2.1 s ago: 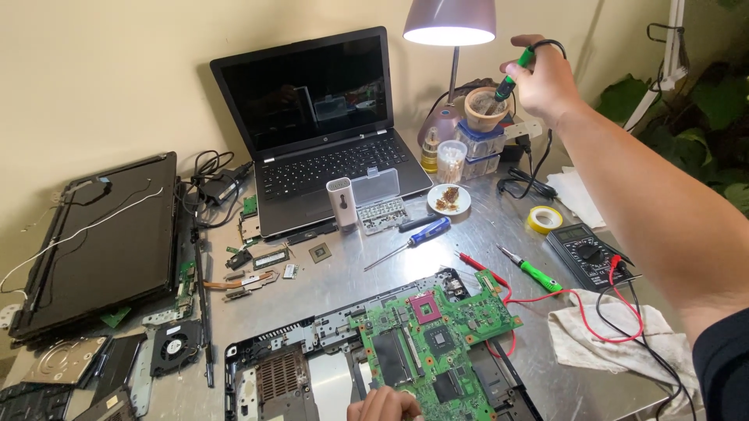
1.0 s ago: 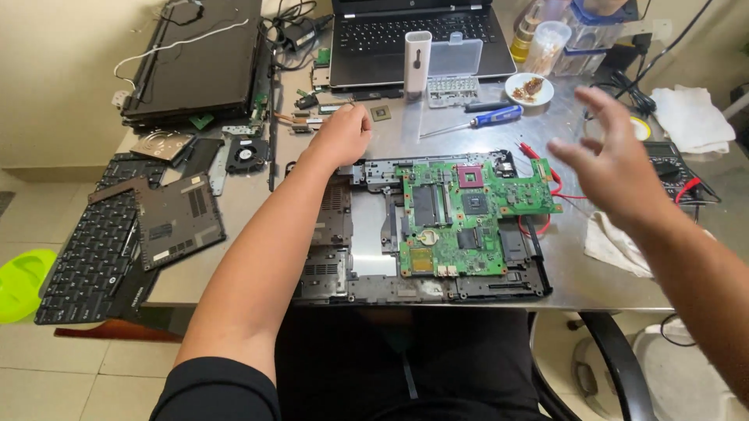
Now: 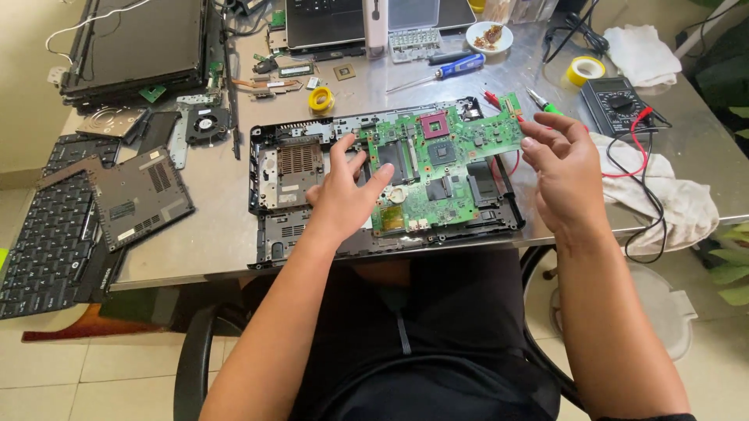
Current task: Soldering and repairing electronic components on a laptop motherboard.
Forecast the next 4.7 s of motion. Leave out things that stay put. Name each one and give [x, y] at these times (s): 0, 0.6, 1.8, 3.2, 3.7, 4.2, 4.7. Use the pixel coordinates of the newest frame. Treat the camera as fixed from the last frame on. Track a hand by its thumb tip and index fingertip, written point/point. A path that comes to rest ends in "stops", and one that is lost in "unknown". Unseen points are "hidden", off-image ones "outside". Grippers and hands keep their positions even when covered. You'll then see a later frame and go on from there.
green laptop motherboard: [435, 164] [444, 114] [326, 255] [308, 257] [320, 246] [285, 240] [285, 254]
left hand: [388, 166]/[357, 140] [359, 155]/[321, 107] [356, 377]/[322, 337] [355, 347]/[326, 323] [365, 329]/[327, 304] [336, 313]/[305, 304] [352, 325]/[319, 319]
right hand: [528, 142]/[538, 121] [576, 92]/[588, 62] [416, 347]/[435, 310] [461, 222]/[469, 185] [447, 229]/[447, 213] [451, 208]/[454, 196] [464, 159]/[488, 145]

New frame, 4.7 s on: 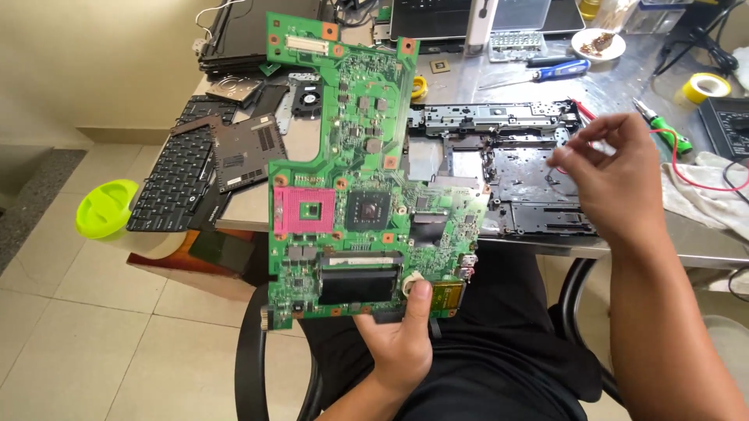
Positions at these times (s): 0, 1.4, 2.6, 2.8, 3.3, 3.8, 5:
green laptop motherboard: [365, 216] [423, 230] [435, 240] [439, 198] [503, 189] [493, 183] [379, 93]
left hand: [423, 287]/[392, 277] [468, 310]/[446, 355] [459, 306]/[452, 301] [437, 285]/[424, 298] [488, 256]/[506, 251] [473, 257]/[457, 278] [404, 141]/[375, 116]
right hand: [560, 150]/[591, 138] [596, 213]/[596, 212] [599, 223]/[656, 145] [575, 214]/[602, 155] [673, 161]/[635, 177] [668, 172]/[638, 174] [546, 58]/[562, 18]

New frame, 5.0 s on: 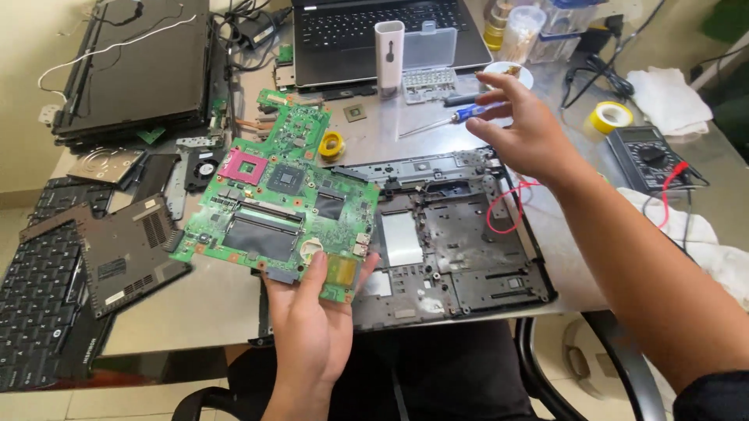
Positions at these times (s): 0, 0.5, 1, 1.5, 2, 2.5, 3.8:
green laptop motherboard: [282, 196] [267, 184] [249, 190] [296, 153] [312, 155] [320, 160] [337, 246]
white retractable cleaning brush: [390, 56] [382, 60] [386, 99] [408, 194] [403, 205] [401, 233] [487, 110]
left hand: [321, 255]/[283, 219] [298, 249]/[269, 221] [305, 261]/[273, 244] [320, 237]/[309, 214] [320, 245]/[313, 217] [322, 247]/[315, 216] [320, 292]/[311, 256]
right hand: [468, 122]/[478, 76] [380, 65]/[392, 47] [388, 94]/[391, 79] [423, 230]/[411, 178] [406, 226]/[383, 194] [406, 237]/[378, 216] [510, 65]/[484, 72]

